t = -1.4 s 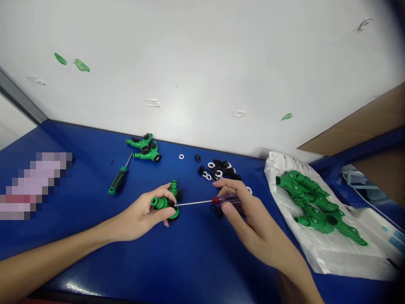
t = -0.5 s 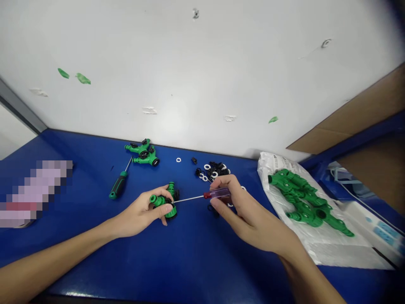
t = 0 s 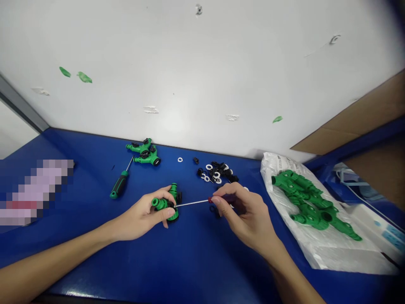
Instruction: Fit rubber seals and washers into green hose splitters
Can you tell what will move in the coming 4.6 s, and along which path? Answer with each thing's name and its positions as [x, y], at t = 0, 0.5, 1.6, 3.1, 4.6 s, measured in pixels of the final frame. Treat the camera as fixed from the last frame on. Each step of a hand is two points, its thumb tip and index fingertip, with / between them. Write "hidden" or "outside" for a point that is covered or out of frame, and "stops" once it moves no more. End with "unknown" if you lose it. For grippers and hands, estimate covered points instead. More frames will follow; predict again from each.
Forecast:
red and purple screwdriver: [211, 200] [206, 201] [207, 204] [208, 207] [209, 209]
left hand: [177, 210]/[176, 209] [172, 202]/[172, 202] [173, 204]/[172, 203] [175, 209]/[175, 207] [176, 215]/[176, 211]
right hand: [214, 197]/[214, 201] [212, 201]/[210, 198] [209, 198]/[209, 206] [209, 211]/[206, 207] [210, 207]/[213, 216]

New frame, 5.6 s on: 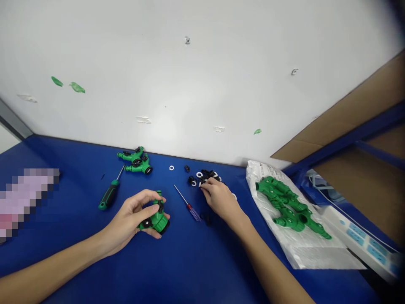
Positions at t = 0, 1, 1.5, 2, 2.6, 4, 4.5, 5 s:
green hose splitter with black valves: [156, 219] [157, 223] [162, 228] [159, 227] [161, 228] [151, 206] stops
red and purple screwdriver: [189, 207] [189, 207] [189, 207] [189, 207] [189, 207] [195, 197] [191, 201] [191, 205]
small metal screw: [201, 187] [193, 182] [170, 218] [168, 216] hidden [158, 199] [159, 199] hidden
left hand: [163, 203]/[164, 201] [163, 208]/[169, 205] [167, 214]/[171, 210] [169, 211]/[170, 212] [169, 215]/[171, 216] [155, 192]/[152, 182] [155, 194]/[151, 185] [158, 198]/[150, 188]
right hand: [203, 187]/[199, 190] [196, 194]/[190, 193] [171, 219]/[166, 221] [170, 222]/[164, 214] [173, 220]/[165, 225] [207, 202]/[203, 195] [203, 206]/[199, 198] [202, 207]/[200, 205]

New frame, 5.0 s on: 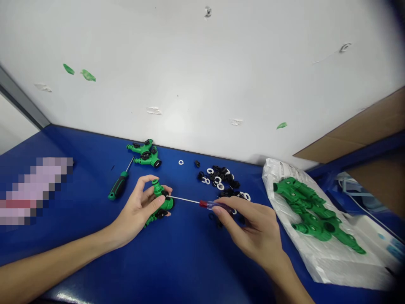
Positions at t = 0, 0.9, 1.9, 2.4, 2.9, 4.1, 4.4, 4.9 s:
green hose splitter with black valves: [160, 203] [157, 206] [158, 211] stops
red and purple screwdriver: [202, 203] [200, 199] [202, 213] [203, 210] [205, 211] [204, 210] [201, 217] [199, 218]
left hand: [168, 193]/[159, 182] [165, 193]/[162, 184] [166, 196]/[165, 186] stops
right hand: [215, 206]/[213, 204] [211, 207]/[204, 196] [209, 211]/[209, 219] [209, 215]/[207, 209] [209, 217]/[206, 208] [211, 215]/[203, 212] [203, 217]/[200, 218] [200, 221]/[201, 221]

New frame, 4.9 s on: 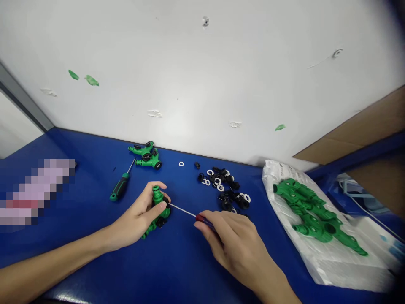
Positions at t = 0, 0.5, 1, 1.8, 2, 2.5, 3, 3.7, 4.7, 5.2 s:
green hose splitter with black valves: [158, 211] [157, 212] [156, 202] [183, 194] [187, 193] [180, 198] [155, 178] [159, 169] [157, 165] [157, 165]
red and purple screwdriver: [199, 218] [198, 217] [212, 194] [200, 200] stops
green and black screwdriver: [123, 182] [123, 182] [123, 182] [123, 182] [123, 182] [123, 182] [123, 182] [110, 171] stops
bare green hose splitter: hidden hidden hidden hidden hidden hidden hidden hidden [302, 215] [259, 211]
left hand: [167, 198]/[166, 189] [166, 199]/[166, 191] [166, 188]/[165, 176] [171, 207]/[173, 183] [172, 199]/[171, 185] [173, 208]/[174, 193] [155, 180]/[151, 177] [156, 175]/[151, 166] unknown
right hand: [200, 220]/[200, 220] [202, 220]/[197, 222] [209, 196]/[211, 204] [190, 205]/[186, 200] [201, 194]/[192, 208] [185, 215]/[187, 202] [202, 196]/[201, 191] [254, 179]/[250, 178] [294, 221]/[294, 216] [256, 218]/[258, 216]

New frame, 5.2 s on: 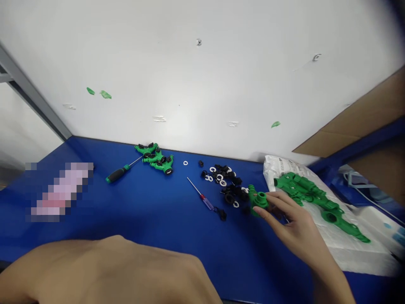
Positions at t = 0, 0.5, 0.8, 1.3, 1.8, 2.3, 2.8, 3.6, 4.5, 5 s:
bare green hose splitter: [258, 200] [252, 193] [192, 196] [171, 189] [170, 190] [168, 192] [169, 194] [174, 197] [175, 204] [177, 212]
white washer: hidden hidden hidden hidden hidden hidden [215, 171] [187, 195] [184, 201] [187, 213]
right hand: [255, 206]/[257, 206] [251, 200]/[251, 193] [197, 207]/[193, 195] [209, 180]/[204, 173] [209, 179]/[203, 173] [214, 169]/[211, 166] [216, 173]/[213, 172] [191, 197]/[189, 200] [191, 208]/[181, 204] [183, 211]/[182, 206]

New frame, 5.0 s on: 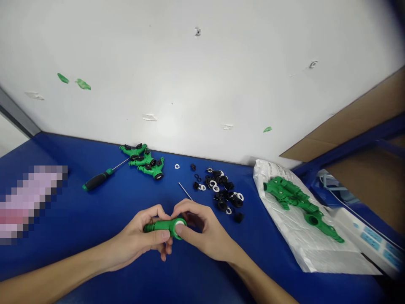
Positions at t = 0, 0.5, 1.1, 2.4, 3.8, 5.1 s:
bare green hose splitter: [167, 227] [168, 228] [167, 210] [166, 222] [167, 221] [159, 213]
white washer: [179, 228] [179, 229] [172, 208] hidden hidden hidden
black threaded ring: hidden hidden [222, 202] [181, 221] [177, 224] [170, 204]
left hand: [173, 231]/[167, 229] [172, 232]/[165, 230] [168, 218]/[165, 203] [173, 226]/[179, 214] [174, 223]/[178, 215] [165, 206]/[170, 196]
right hand: [174, 226]/[173, 220] [174, 229]/[174, 226] [222, 208]/[215, 200] [181, 224]/[181, 219] [170, 229]/[180, 220] [179, 197]/[178, 199]

